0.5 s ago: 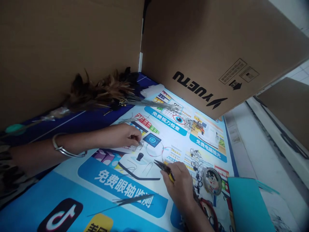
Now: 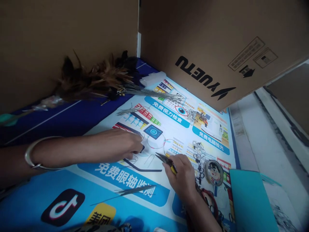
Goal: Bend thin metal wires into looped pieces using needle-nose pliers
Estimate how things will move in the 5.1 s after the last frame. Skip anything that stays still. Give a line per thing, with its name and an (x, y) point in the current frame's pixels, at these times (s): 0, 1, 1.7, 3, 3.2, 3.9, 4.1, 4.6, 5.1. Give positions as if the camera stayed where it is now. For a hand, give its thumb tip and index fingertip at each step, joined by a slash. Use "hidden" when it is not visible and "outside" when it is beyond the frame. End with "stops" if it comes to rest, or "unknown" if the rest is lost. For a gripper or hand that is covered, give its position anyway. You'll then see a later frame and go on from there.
yellow-handled needle-nose pliers: (169, 162) (169, 163) (180, 159) (174, 161) (176, 161) (179, 158) (180, 158) (178, 160) (175, 163)
right hand: (166, 163)/(168, 161) (166, 164)/(168, 160) (177, 159)/(177, 157) (177, 160)/(179, 157) (177, 160)/(180, 157) (178, 159)/(181, 156) (178, 158)/(182, 155) (179, 159)/(181, 156) (179, 160)/(179, 158)

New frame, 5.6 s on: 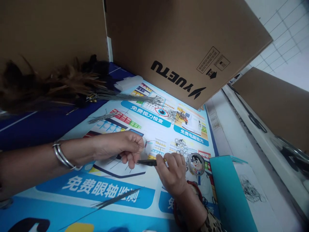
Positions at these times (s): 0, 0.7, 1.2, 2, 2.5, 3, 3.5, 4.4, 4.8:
thin bent metal wire: (145, 146) (145, 146) (145, 145) (145, 149) (144, 145) (143, 147) (140, 148) (140, 150) (144, 148)
left hand: (148, 150)/(141, 152) (147, 153)/(140, 153) (146, 150)/(141, 152) (142, 153)/(137, 158) (145, 149)/(139, 151) (144, 150)/(137, 153) (148, 148)/(141, 153) (148, 151)/(141, 156) (144, 150)/(142, 154)
right hand: (159, 159)/(158, 157) (157, 160)/(156, 157) (153, 162)/(155, 159) (147, 169)/(150, 168) (152, 161)/(155, 159) (148, 165)/(152, 162) (154, 161)/(154, 156) (154, 160)/(152, 158) (150, 163)/(152, 161)

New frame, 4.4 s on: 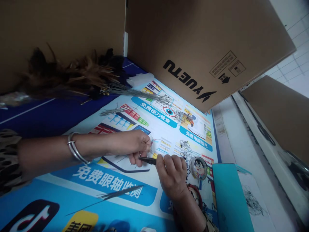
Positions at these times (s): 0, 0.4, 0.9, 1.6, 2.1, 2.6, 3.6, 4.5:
yellow-handled needle-nose pliers: (155, 162) (154, 162) (155, 164) (158, 160) (156, 160) (156, 161) (164, 159) (167, 157)
thin bent metal wire: (147, 148) (151, 146) (153, 146) (138, 133) hidden hidden hidden hidden
thin bent metal wire: hidden hidden hidden hidden hidden (131, 152) (155, 140) (158, 145)
left hand: (155, 151)/(147, 154) (152, 148)/(148, 152) (146, 151)/(145, 156) (137, 130)/(136, 135) (125, 139)/(126, 139) (124, 154)/(126, 155) (159, 137)/(152, 142) (163, 143)/(157, 144)
right hand: (160, 159)/(158, 157) (155, 162)/(157, 161) (152, 165)/(156, 161) (154, 159)/(156, 157) (152, 161)/(155, 159) (152, 161)/(155, 159) (163, 158)/(164, 155) (168, 155)/(170, 152)

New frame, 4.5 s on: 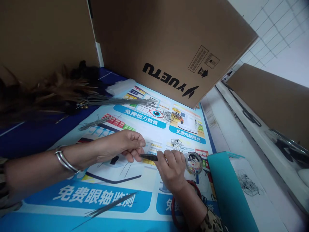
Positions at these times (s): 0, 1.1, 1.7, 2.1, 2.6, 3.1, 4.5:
yellow-handled needle-nose pliers: (156, 158) (155, 159) (154, 163) (154, 159) (155, 160) (153, 160) (147, 163)
left hand: (148, 145)/(143, 147) (149, 144)/(142, 148) (144, 149)/(142, 156) (143, 148)/(141, 154) (146, 145)/(141, 150) (146, 146)/(140, 150) (145, 149)/(141, 153)
right hand: (158, 156)/(158, 153) (158, 156)/(157, 155) (148, 165)/(152, 163) (152, 159)/(155, 159) (151, 160)/(155, 158) (154, 158)/(155, 155) (153, 160)/(151, 158)

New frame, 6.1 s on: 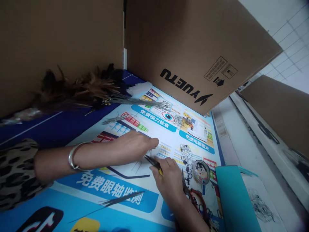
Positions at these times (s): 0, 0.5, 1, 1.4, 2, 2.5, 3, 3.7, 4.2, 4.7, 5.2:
yellow-handled needle-nose pliers: (157, 166) (156, 167) (162, 163) (161, 164) (154, 172) (156, 168) (160, 165) (156, 167) (157, 166) stops
thin bent metal wire: (155, 148) (133, 140) hidden hidden hidden hidden hidden hidden hidden hidden hidden
thin bent metal wire: hidden hidden hidden hidden hidden hidden (140, 156) (138, 156) (146, 149) (149, 149) (149, 148)
left hand: (147, 146)/(149, 148) (129, 144)/(128, 148) (138, 163)/(140, 160) (139, 163)/(140, 163) (127, 160)/(131, 165) (131, 155)/(133, 159) (135, 155)/(133, 156) (128, 153)/(132, 158) (141, 150)/(145, 151) (149, 148)/(145, 151) (148, 146)/(146, 149)
right hand: (153, 167)/(156, 162) (153, 168)/(156, 164) (157, 162)/(159, 162) (156, 164)/(158, 162) (153, 174)/(156, 172) (153, 170)/(156, 168) (156, 165)/(158, 163) (154, 169)/(157, 166) (155, 167)/(157, 166) stops

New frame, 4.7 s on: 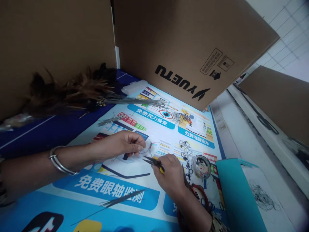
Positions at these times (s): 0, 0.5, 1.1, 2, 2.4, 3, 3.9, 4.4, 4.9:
yellow-handled needle-nose pliers: (158, 164) (159, 164) (167, 157) (163, 160) (162, 161) (161, 162) (159, 169) (160, 165) (161, 160)
thin bent metal wire: (146, 147) (146, 146) (156, 144) (155, 146) (154, 147) (153, 148) (152, 159) (151, 153) (151, 148)
left hand: (146, 147)/(143, 150) (146, 144)/(144, 148) (160, 140)/(152, 144) (157, 146)/(148, 151) (157, 147)/(148, 152) (155, 149)/(150, 153) (147, 162)/(145, 168) (147, 153)/(145, 158) (157, 146)/(149, 151)
right hand: (155, 165)/(157, 163) (156, 164)/(158, 162) (166, 156)/(169, 154) (166, 158)/(166, 156) (166, 159)/(166, 157) (160, 162)/(162, 162) (152, 173)/(157, 172) (155, 166)/(158, 164) (162, 159)/(164, 157)

